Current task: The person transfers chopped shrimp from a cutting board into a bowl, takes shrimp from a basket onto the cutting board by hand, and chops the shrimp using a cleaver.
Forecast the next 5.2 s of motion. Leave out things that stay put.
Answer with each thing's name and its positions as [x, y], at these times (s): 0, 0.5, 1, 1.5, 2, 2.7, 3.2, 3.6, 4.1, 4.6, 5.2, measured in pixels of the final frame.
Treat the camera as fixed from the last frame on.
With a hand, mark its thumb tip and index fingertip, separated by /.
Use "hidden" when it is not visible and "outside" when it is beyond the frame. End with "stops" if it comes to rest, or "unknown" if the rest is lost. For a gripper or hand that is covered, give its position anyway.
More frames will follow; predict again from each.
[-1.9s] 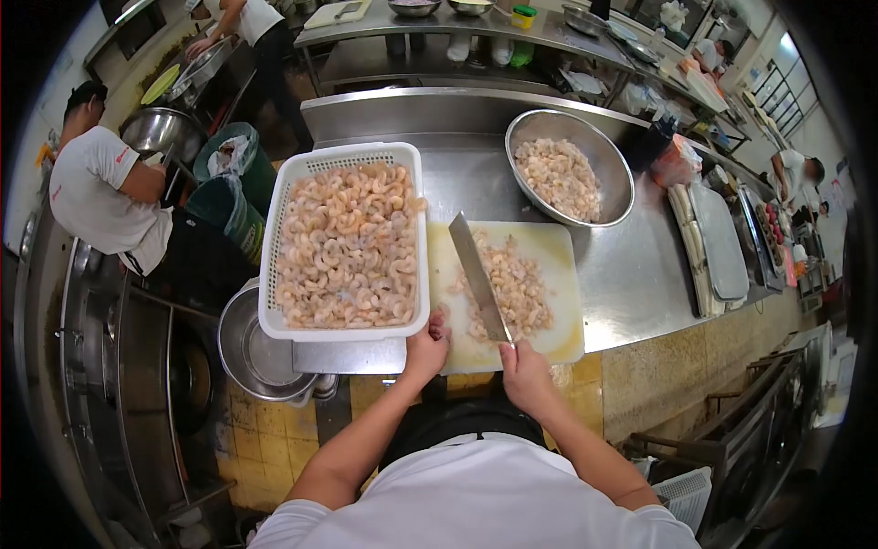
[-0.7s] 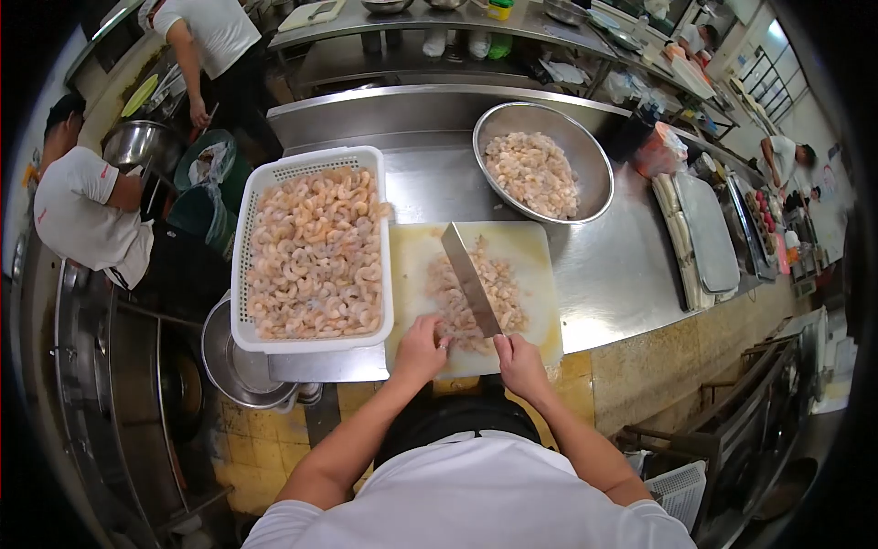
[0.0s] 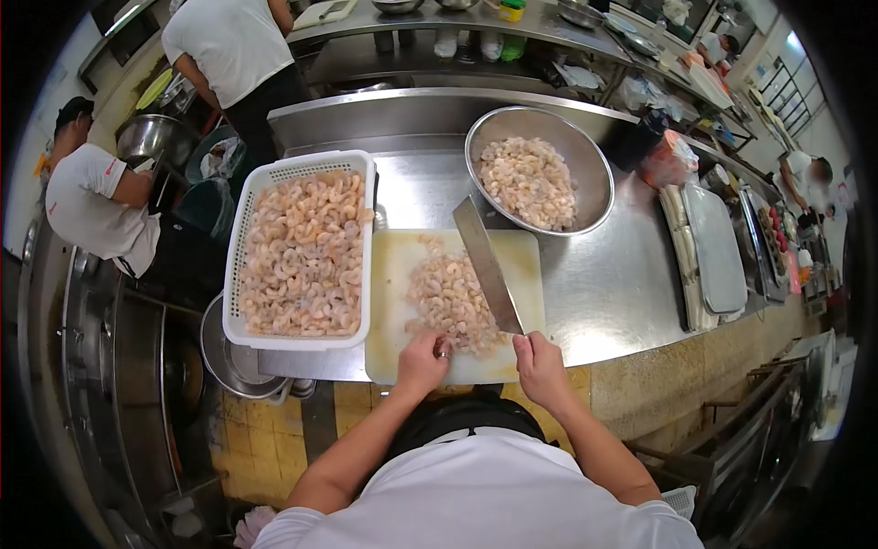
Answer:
steel cleaver: [488, 269] [460, 272] [450, 265] [460, 269] [451, 288] [461, 299] [499, 267] [489, 293] [504, 307] [532, 327] [484, 333]
pile of chopped shrimp: [454, 299] [454, 299] [454, 299] [454, 299] [454, 299] [451, 301] [459, 306] [457, 312] [460, 315] stops
left hand: [447, 346]/[445, 337] [433, 344]/[432, 339] [414, 334]/[413, 325] [414, 330]/[413, 320] [405, 327]/[399, 312] [450, 331]/[438, 298] [414, 286]/[405, 269] [403, 270]/[398, 259] [430, 269]/[428, 264] [455, 322]/[423, 281] [483, 322]/[457, 280]
right hand: [516, 337]/[522, 352] [491, 339]/[500, 351] [478, 324]/[492, 335] [487, 314]/[499, 326] [483, 340]/[497, 352] [499, 356]/[502, 379] [518, 307]/[534, 312] [544, 342]/[551, 338] [542, 374]/[552, 373] [539, 382]/[542, 386] [487, 377]/[496, 387]

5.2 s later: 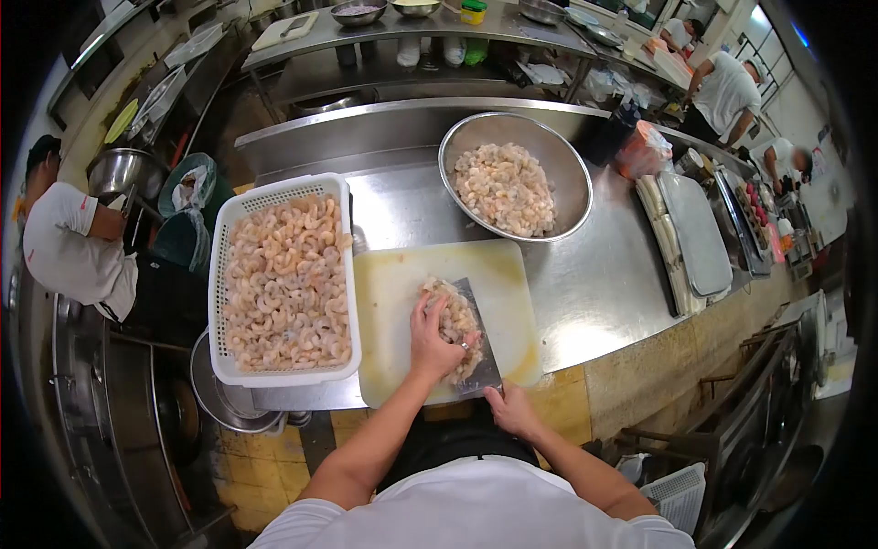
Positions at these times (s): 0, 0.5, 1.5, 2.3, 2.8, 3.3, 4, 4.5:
steel cleaver: [476, 346] [520, 281] [531, 223] [501, 324] [470, 367] [477, 315] [618, 205] [613, 215]
pile of chopped shrimp: [454, 327] [492, 254] [505, 186] [505, 186] hidden hidden hidden hidden
small clump of chopped shrimp: hidden [447, 367] [447, 367] [441, 357] [450, 360] [462, 282] [521, 163] hidden
left hand: [475, 336]/[444, 297] [514, 259]/[488, 213] [451, 314]/[452, 303] [428, 349]/[415, 325] [467, 371]/[432, 331] [478, 290]/[448, 257] [533, 177]/[522, 158] [545, 181]/[542, 167]
right hand: [484, 390]/[494, 398] [532, 336]/[537, 353] [559, 299]/[563, 295] [538, 368]/[542, 373] [488, 410]/[489, 424] [492, 363]/[495, 378] [630, 270]/[627, 280] [626, 278]/[621, 287]

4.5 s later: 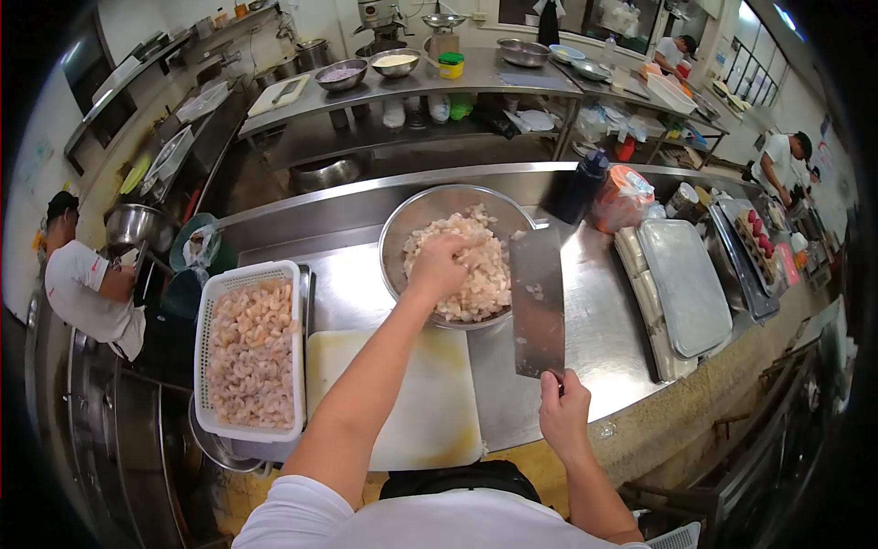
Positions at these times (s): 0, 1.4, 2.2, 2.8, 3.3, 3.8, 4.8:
steel cleaver: [538, 302] [383, 407] [389, 403] [412, 401] [416, 404] [415, 403] [422, 404]
batch of peeled shrimp: hidden hidden [273, 383] [361, 390] [375, 402] stops
handful of peeled shrimp: hidden hidden hidden hidden hidden [282, 392] [363, 384]
left hand: [472, 266]/[471, 249] [266, 337]/[253, 328] [266, 357]/[283, 362] [361, 372]/[370, 368] [283, 393]/[277, 385] [276, 371]/[288, 377] [279, 351]/[278, 345]
right hand: [546, 374]/[546, 380] [405, 462]/[419, 471] [416, 451]/[426, 456] [436, 446]/[448, 449] stops

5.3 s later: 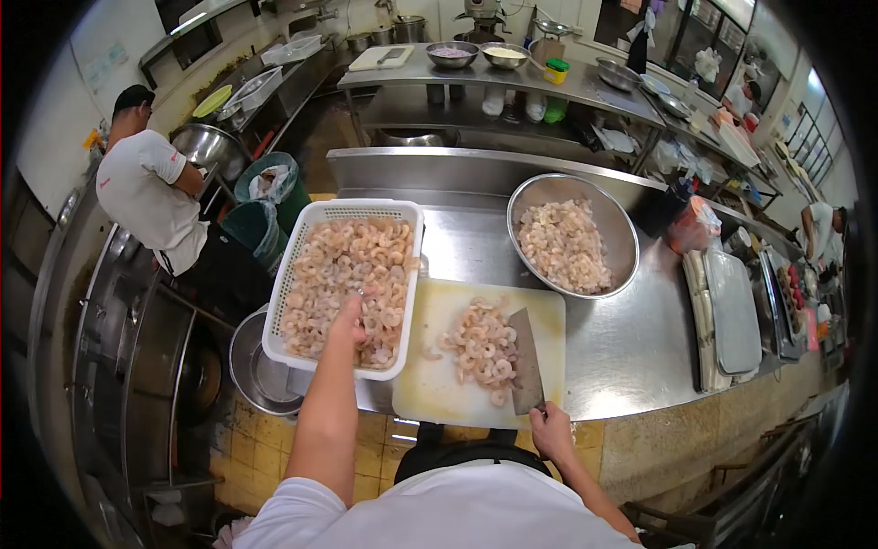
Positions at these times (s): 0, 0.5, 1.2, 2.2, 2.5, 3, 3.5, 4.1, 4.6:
steel cleaver: [525, 361] [534, 353] [536, 359] [538, 353] [523, 339] [508, 329] [534, 339] [514, 323] [509, 318]
handful of peeled shrimp: [370, 317] [462, 328] hidden hidden hidden hidden hidden hidden hidden
left hand: [375, 288]/[388, 294] [465, 323]/[466, 316] [474, 349]/[466, 325] [505, 368]/[510, 354] [503, 356]/[502, 350] [498, 353]/[494, 346] [500, 336]/[497, 331] [493, 343]/[492, 340] [493, 350]/[491, 341]
right hand: [533, 410]/[540, 416] [549, 401]/[555, 407] [560, 409]/[561, 405] [554, 402]/[558, 406] [544, 392]/[547, 391] [530, 379]/[535, 379] [552, 391]/[558, 389] [535, 370]/[540, 369] [530, 365]/[536, 363]

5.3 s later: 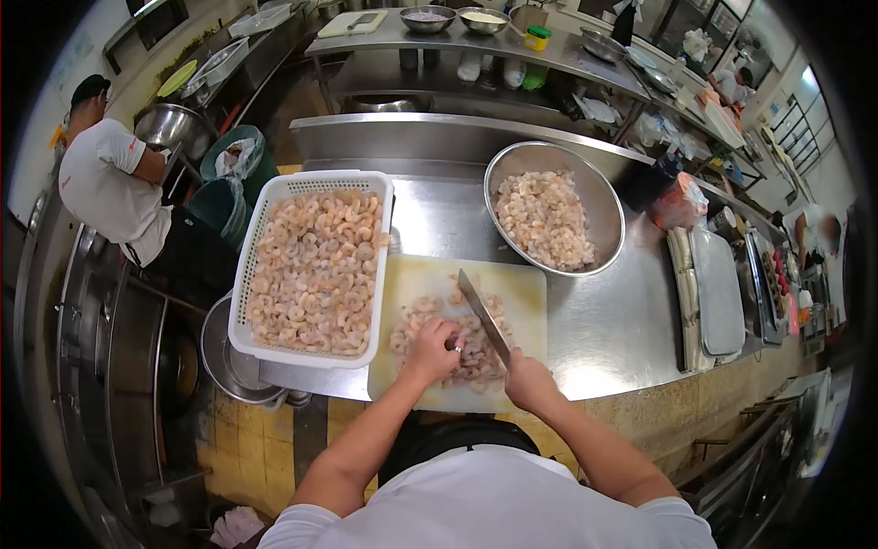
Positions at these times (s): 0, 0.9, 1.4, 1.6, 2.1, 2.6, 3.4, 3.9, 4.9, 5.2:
steel cleaver: [484, 317] [481, 306] [491, 305] [501, 304] [506, 310] [502, 318] [481, 314] [468, 302] [463, 295] [464, 306]
left hand: [459, 340]/[456, 332] [455, 333]/[450, 331] [455, 333]/[449, 331] [456, 333]/[451, 329] [502, 395]/[508, 378] [489, 358]/[484, 348] [471, 348]/[467, 340] [463, 337]/[462, 329] [455, 341]/[454, 336] [455, 338]/[453, 335]
right hand: [510, 366]/[516, 363] [506, 355]/[512, 351] [517, 350]/[524, 350] [526, 352]/[531, 349] [525, 355]/[533, 352] [523, 371]/[531, 375] [503, 369]/[511, 370] [495, 356]/[503, 355] stops

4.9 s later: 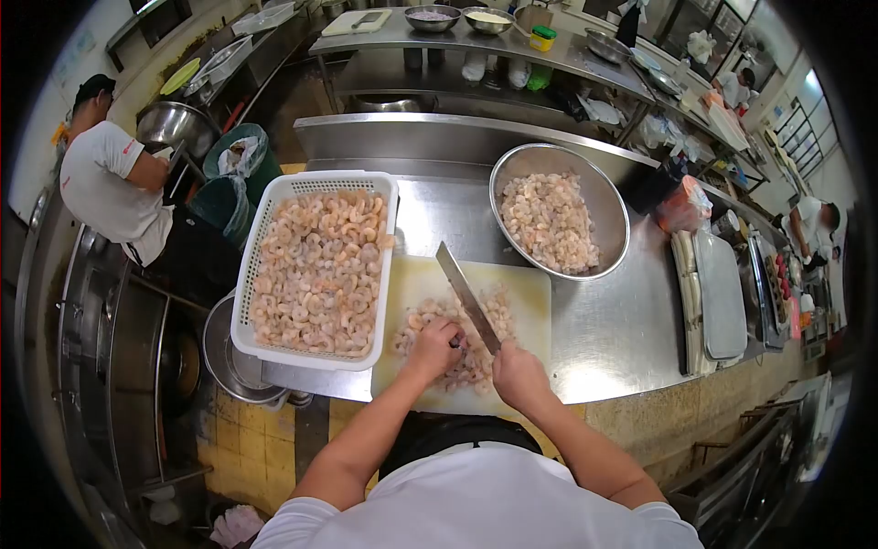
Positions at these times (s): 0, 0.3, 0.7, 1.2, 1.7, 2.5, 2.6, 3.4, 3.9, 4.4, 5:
steel cleaver: [468, 298] [469, 308] [480, 305] [490, 289] [476, 306] [487, 324] [479, 319] [494, 316] [484, 306] [462, 298] [453, 308]
left hand: [459, 344]/[459, 338] [459, 341]/[458, 337] [459, 342]/[460, 338] [448, 323]/[444, 315] [454, 339]/[448, 330] [451, 340]/[446, 331] [451, 341]/[446, 333] [476, 414]/[483, 406] [448, 338]/[445, 330] [445, 346]/[442, 337] [444, 347]/[435, 338]
right hand: [495, 358]/[504, 357] [494, 361]/[503, 359] [506, 357]/[514, 357] [513, 348]/[521, 349] [506, 356]/[513, 358] [511, 381]/[518, 381] [502, 370]/[510, 371] [521, 364]/[528, 367] [513, 363]/[519, 365] [493, 354]/[501, 356] [481, 358]/[490, 358]

